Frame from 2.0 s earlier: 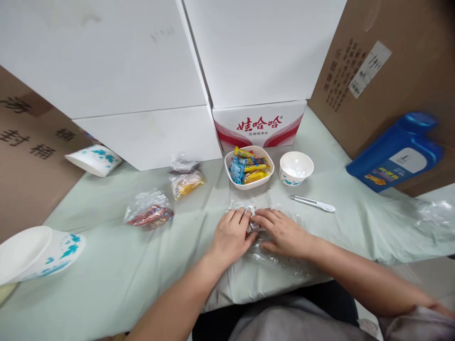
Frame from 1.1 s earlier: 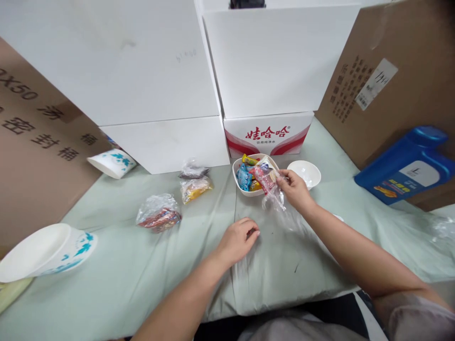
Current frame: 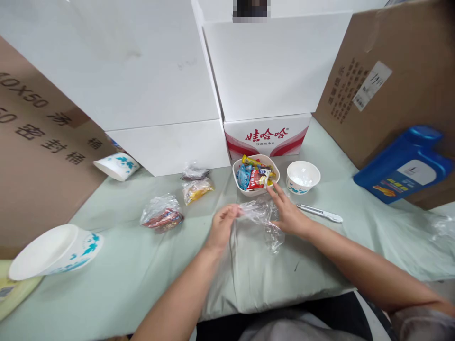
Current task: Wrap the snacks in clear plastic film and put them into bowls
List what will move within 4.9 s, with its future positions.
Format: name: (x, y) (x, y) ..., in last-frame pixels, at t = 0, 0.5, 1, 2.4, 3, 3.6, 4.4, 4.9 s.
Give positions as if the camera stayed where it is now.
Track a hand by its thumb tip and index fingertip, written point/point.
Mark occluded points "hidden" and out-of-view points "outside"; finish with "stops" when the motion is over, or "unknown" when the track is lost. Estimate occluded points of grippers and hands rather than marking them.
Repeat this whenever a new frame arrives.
clear plastic film sheet: (260, 220) (253, 230) (256, 234) (255, 246) (261, 243) (255, 240) (263, 242) (266, 245)
left hand: (239, 208)/(243, 214) (228, 214)/(230, 205) (240, 245)/(240, 227) (220, 255)/(217, 257) (221, 240)/(215, 236) (233, 273)/(215, 240) (244, 263)/(241, 238) (224, 280)/(226, 277)
right hand: (268, 223)/(266, 187) (292, 252)/(282, 226) (309, 254)/(308, 240) (292, 229)/(286, 229) (299, 231)/(298, 225) (280, 242)/(274, 223) (288, 255)/(284, 225) (310, 274)/(297, 252)

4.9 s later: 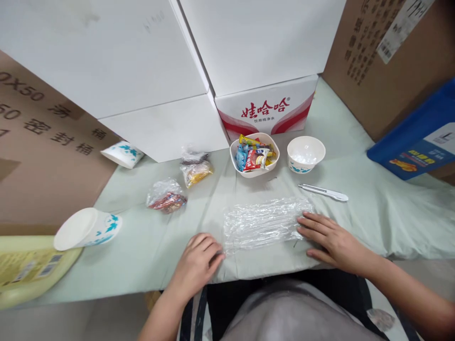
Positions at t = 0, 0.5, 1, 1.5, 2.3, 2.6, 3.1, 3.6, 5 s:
clear plastic film sheet: (264, 224) (266, 216) (263, 215) (270, 218) (279, 205) (278, 209) (278, 209) (276, 206) (274, 199)
left hand: (224, 254)/(226, 251) (225, 231)/(229, 231) (227, 214)/(226, 205) (254, 236)/(253, 219) (272, 233)/(280, 220) (271, 232)/(278, 222) (263, 212)/(275, 212) (257, 212)/(273, 214) (267, 211)/(277, 207)
right hand: (307, 250)/(295, 231) (311, 222)/(304, 221) (299, 208)/(299, 199) (309, 258)/(296, 223) (284, 197)/(278, 194) (271, 195)/(269, 188) (271, 196)/(270, 186) (287, 234)/(282, 225) (279, 200)/(275, 198)

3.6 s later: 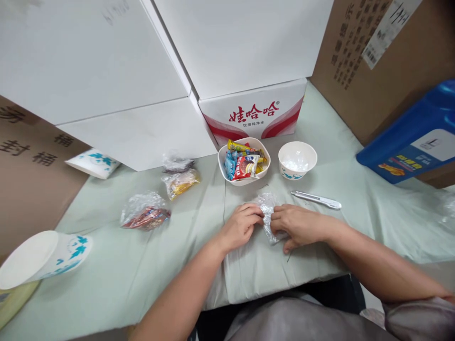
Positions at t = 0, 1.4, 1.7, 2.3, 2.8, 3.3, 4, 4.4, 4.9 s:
yellow snack packet: (182, 185) (182, 185) (182, 185) (182, 185) (207, 192) (237, 201) (260, 228) (258, 224) (259, 217)
clear plastic film sheet: (179, 181) (179, 181) (179, 181) (179, 181) (204, 189) (236, 199) (258, 221) (252, 220) (248, 216)
white utility knife: (316, 199) (316, 199) (316, 199) (316, 199) (316, 199) (310, 197) (269, 225) (321, 217) (323, 219)
left hand: (249, 224)/(266, 226) (259, 223)/(270, 218) (256, 218)/(263, 215) (253, 215)/(259, 215) (193, 191)/(191, 175) (228, 215)/(236, 202) (249, 224)/(249, 214) (234, 216)/(229, 209) (226, 207)/(225, 207)
right hand: (281, 248)/(275, 238) (272, 210)/(267, 208) (270, 214)/(268, 217) (284, 162)/(284, 161) (285, 162)/(285, 163) (309, 189)/(305, 183) (284, 224)/(270, 219) (286, 220)/(283, 205) (277, 218)/(272, 211)

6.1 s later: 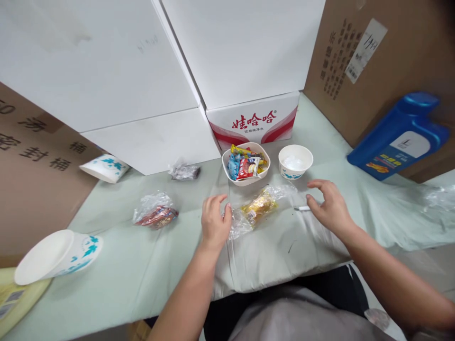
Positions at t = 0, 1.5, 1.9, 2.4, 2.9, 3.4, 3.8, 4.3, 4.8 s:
yellow snack packet: (258, 207) (270, 220) (272, 236) (275, 234) (223, 196) (240, 145) (250, 149) stops
clear plastic film sheet: (260, 207) (259, 223) (264, 255) (263, 262) (263, 247) (260, 245) (261, 250) (271, 233) (268, 225)
white utility knife: (307, 208) (307, 208) (307, 208) (307, 208) (307, 208) (307, 208) (307, 208) (317, 207) (340, 199)
left hand: (229, 204)/(229, 199) (241, 214)/(241, 216) (256, 295)/(258, 296) (264, 242)/(272, 223) (223, 199)/(222, 200) (234, 149)/(229, 140) (268, 206)/(271, 203) (248, 219)/(249, 201) (261, 285)/(268, 275)
right hand: (308, 196)/(305, 189) (305, 220)/(297, 223) (304, 277)/(304, 278) (286, 283)/(273, 279) (286, 236)/(282, 208) (282, 230)/(279, 212) (282, 232)/(278, 214) (314, 207)/(314, 199) (335, 206)/(333, 196)

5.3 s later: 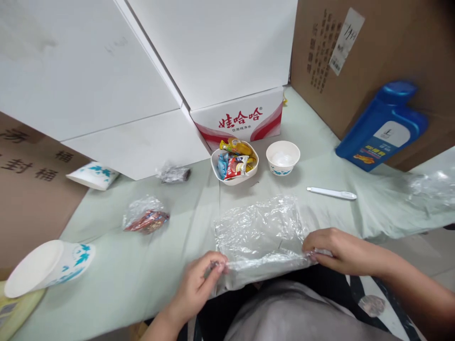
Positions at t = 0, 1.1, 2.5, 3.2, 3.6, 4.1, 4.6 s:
clear plastic film sheet: (260, 237) (265, 226) (254, 219) (248, 212) (262, 236) (265, 244) (257, 228)
left hand: (221, 263)/(225, 266) (251, 245)/(251, 221) (213, 245)/(217, 245) (231, 227)/(233, 218) (239, 229)/(239, 221) (268, 259)/(277, 245) (245, 254)/(260, 252)
right hand: (311, 252)/(305, 257) (298, 194)/(296, 189) (297, 223)/(293, 223) (271, 238)/(263, 216) (296, 267)/(282, 247) (295, 285)/(280, 289) (246, 217)/(243, 211)

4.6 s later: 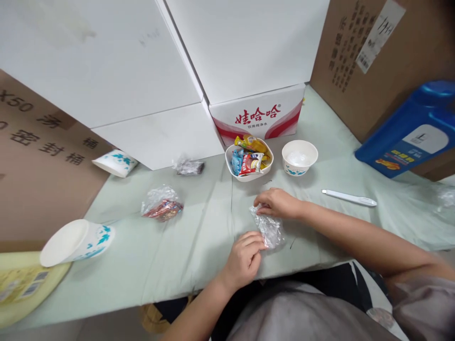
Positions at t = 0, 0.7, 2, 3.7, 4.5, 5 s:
clear plastic film sheet: (269, 226) (261, 223) (265, 216) hidden hidden hidden
dark snack wrapped in clear film: (189, 167) (189, 167) (189, 167) (214, 178) (265, 221) (256, 224)
white utility knife: (349, 198) (349, 198) (349, 198) hidden (331, 193) hidden
left hand: (256, 251)/(271, 250) (246, 243)/(259, 240) (257, 233)/(265, 227) (218, 185)/(217, 178) (261, 229)/(264, 222) (264, 234)/(249, 207)
right hand: (257, 214)/(254, 208) (270, 258)/(260, 233) (265, 201)/(262, 198) unknown

